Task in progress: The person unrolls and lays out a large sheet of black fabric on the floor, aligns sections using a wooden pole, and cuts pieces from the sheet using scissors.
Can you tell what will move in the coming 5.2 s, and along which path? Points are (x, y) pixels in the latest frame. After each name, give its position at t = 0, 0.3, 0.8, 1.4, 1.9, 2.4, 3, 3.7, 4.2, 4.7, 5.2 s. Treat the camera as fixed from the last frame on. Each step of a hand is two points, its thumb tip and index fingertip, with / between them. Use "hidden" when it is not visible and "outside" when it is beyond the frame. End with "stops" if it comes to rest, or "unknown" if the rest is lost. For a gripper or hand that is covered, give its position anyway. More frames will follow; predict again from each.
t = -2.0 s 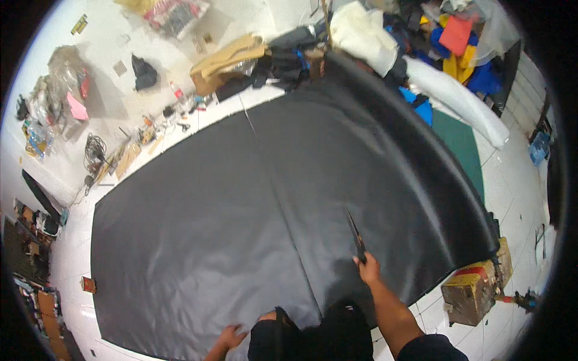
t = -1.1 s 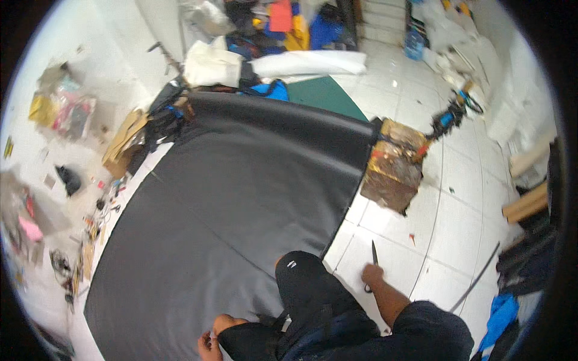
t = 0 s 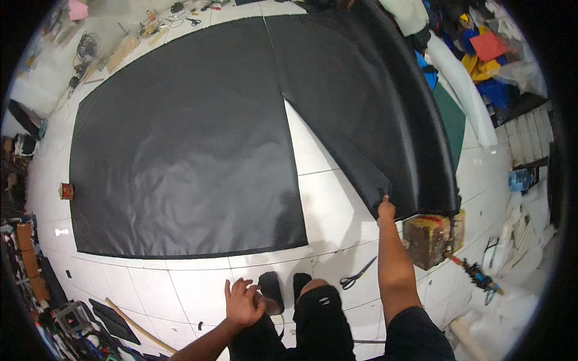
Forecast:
long black fabric sheet with roll: (361, 117) (391, 72) (445, 28) (386, 5) outside (147, 51) (50, 149) (44, 151) (38, 156) (64, 164) (79, 177)
left hand: (269, 300)/(265, 286) (288, 324)/(284, 311) (474, 198)/(431, 157) (257, 272)/(254, 256) outside (110, 350)/(116, 350) (39, 271)/(40, 270) (33, 190)/(35, 190) (36, 137)/(37, 135) (51, 152)/(53, 149) (80, 173)/(82, 174)
right hand: (395, 194)/(392, 206) (462, 168)/(453, 180) (446, 230)/(442, 212) (384, 106)/(397, 112) (412, 132)/(412, 126) (150, 145)/(166, 138) (61, 189)/(67, 187) (47, 202)/(50, 201) (37, 203)/(40, 202) (49, 222)/(50, 220) (74, 229)/(74, 225)

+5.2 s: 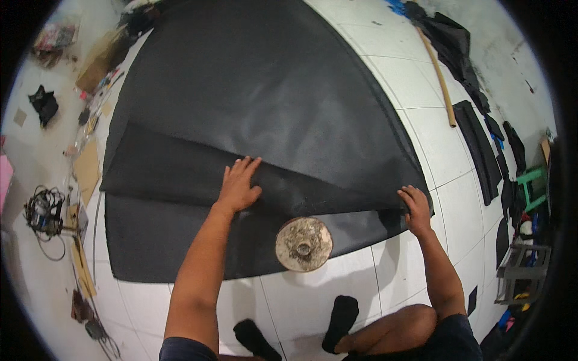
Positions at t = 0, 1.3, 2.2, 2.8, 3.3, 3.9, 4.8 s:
long black fabric sheet with roll: (262, 108) (237, 118) (236, 128) (213, 159) (266, 145) (281, 142) (296, 134)
red metal can: (303, 243) (303, 243) (309, 239) (311, 270) (299, 306) stops
left hand: (256, 189)/(258, 161) (177, 238)/(179, 233) (182, 268)/(164, 263) (188, 262)/(179, 266) (174, 254)/(173, 255) (165, 261)/(169, 260) (164, 267)/(168, 269)
right hand: (411, 210)/(402, 192) (413, 212)/(409, 197) (314, 259)/(323, 239) (315, 280)/(320, 270) (297, 327)/(294, 309) (408, 195)/(404, 204) (416, 203)/(417, 210)

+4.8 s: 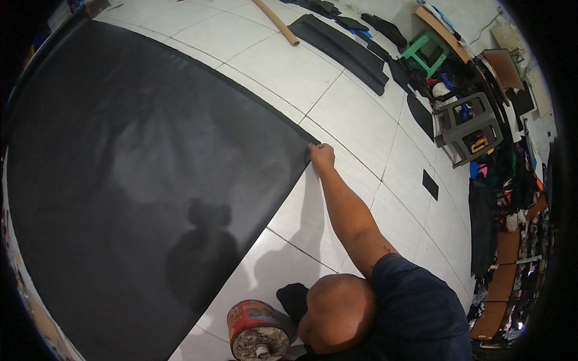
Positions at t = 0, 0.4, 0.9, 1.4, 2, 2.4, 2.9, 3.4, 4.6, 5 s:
long black fabric sheet with roll: (140, 167) (144, 171) (146, 176) (131, 183) (90, 263) (88, 290) (96, 283) (98, 283) (126, 205) (130, 209)
left hand: (151, 360)/(154, 359) (155, 357)/(157, 355) (155, 359)/(156, 357) outside/(150, 359) outside outside outside outside (170, 343)/(143, 335) (172, 348)/(141, 334)
right hand: (310, 145)/(316, 151) (315, 144)/(322, 145) (315, 144)/(319, 145) (262, 203)/(260, 189) (258, 251)/(251, 219) (253, 248)/(248, 214) (263, 241)/(250, 212) (271, 233)/(253, 210) (238, 319)/(225, 305) (275, 341)/(258, 337)

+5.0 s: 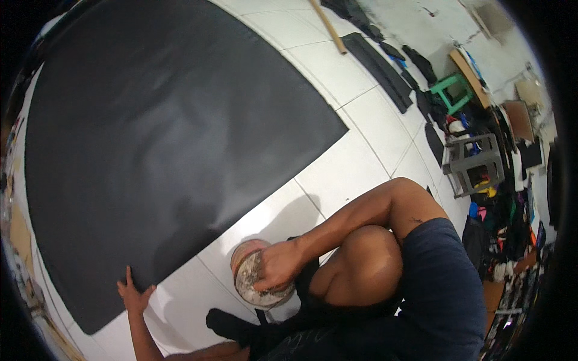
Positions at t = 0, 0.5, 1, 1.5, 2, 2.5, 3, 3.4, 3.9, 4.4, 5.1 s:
long black fabric sheet with roll: (167, 135) (162, 146) (120, 60) stops
red metal can: (260, 273) (225, 213) (196, 197) (213, 180) stops
long tan pole: (328, 24) (328, 24) (328, 24) (328, 24) (328, 24) (328, 24) (328, 24) (328, 24) (328, 24) (307, 24) (299, 4)
left hand: (154, 290)/(126, 265) (156, 287)/(128, 263) (177, 268)/(153, 257) outside/(226, 344) outside outside outside outside outside outside outside
right hand: (281, 288)/(265, 279) (235, 225)/(245, 209) (209, 214)/(199, 193) (461, 230)/(455, 239) (459, 120)/(459, 130) (417, 27)/(418, 33) outside outside outside outside outside

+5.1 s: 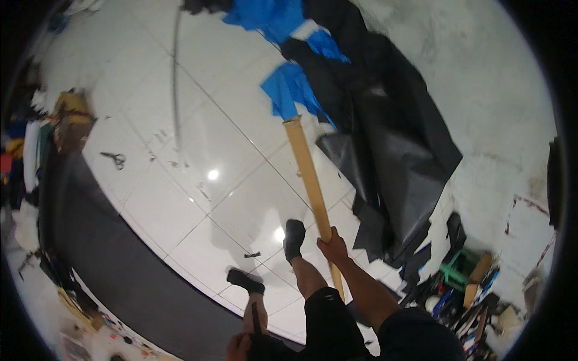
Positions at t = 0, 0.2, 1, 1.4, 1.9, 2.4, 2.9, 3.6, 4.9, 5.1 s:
long black fabric sheet with roll: (122, 271) (122, 271) (122, 271) (122, 271) (122, 271) (122, 271) (122, 271) (145, 292) (138, 291) (146, 296)
long tan pole: (321, 217) (340, 164) hidden (155, 351) (182, 318) (184, 325) (193, 311) (177, 287) (85, 252) (99, 269)
left hand: (247, 338)/(246, 333) (235, 339)/(235, 334) outside outside (135, 340)/(145, 333) (142, 341)/(149, 331) (111, 288)/(116, 279) (203, 285)/(215, 281) (200, 281)/(200, 277) (197, 279)/(199, 275)
right hand: (318, 239)/(329, 230) (324, 236)/(342, 214) unknown

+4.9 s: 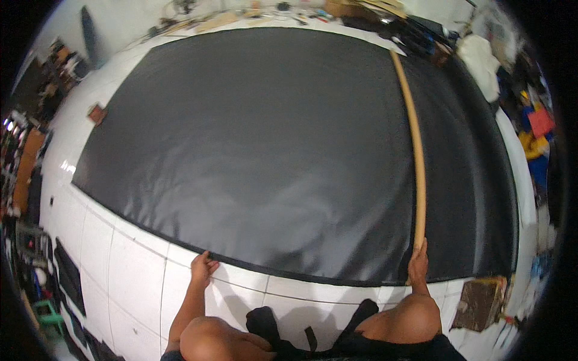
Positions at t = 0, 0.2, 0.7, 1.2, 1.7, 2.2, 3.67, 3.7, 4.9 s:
long black fabric sheet with roll: (289, 149) (272, 150) (250, 144) (229, 158) (226, 163) (320, 197) (261, 164) (262, 165) (370, 217)
long tan pole: (418, 149) (383, 141) (190, 140) (143, 242) (134, 256) (129, 257) stops
left hand: (205, 251)/(209, 254) (210, 252)/(212, 258) (213, 255)/(216, 261) (195, 264)/(207, 262) (172, 268)/(156, 275) (194, 253)/(176, 247) (346, 286)/(351, 278) (346, 286)/(352, 279) (359, 290)/(363, 282)
right hand: (417, 249)/(425, 240) (392, 235)/(404, 222) (260, 200)/(257, 178) (211, 271)/(201, 251) (322, 260)/(314, 242) (392, 259)/(399, 244) (387, 300)/(394, 292) (386, 300)/(393, 292) (374, 342)/(374, 340)

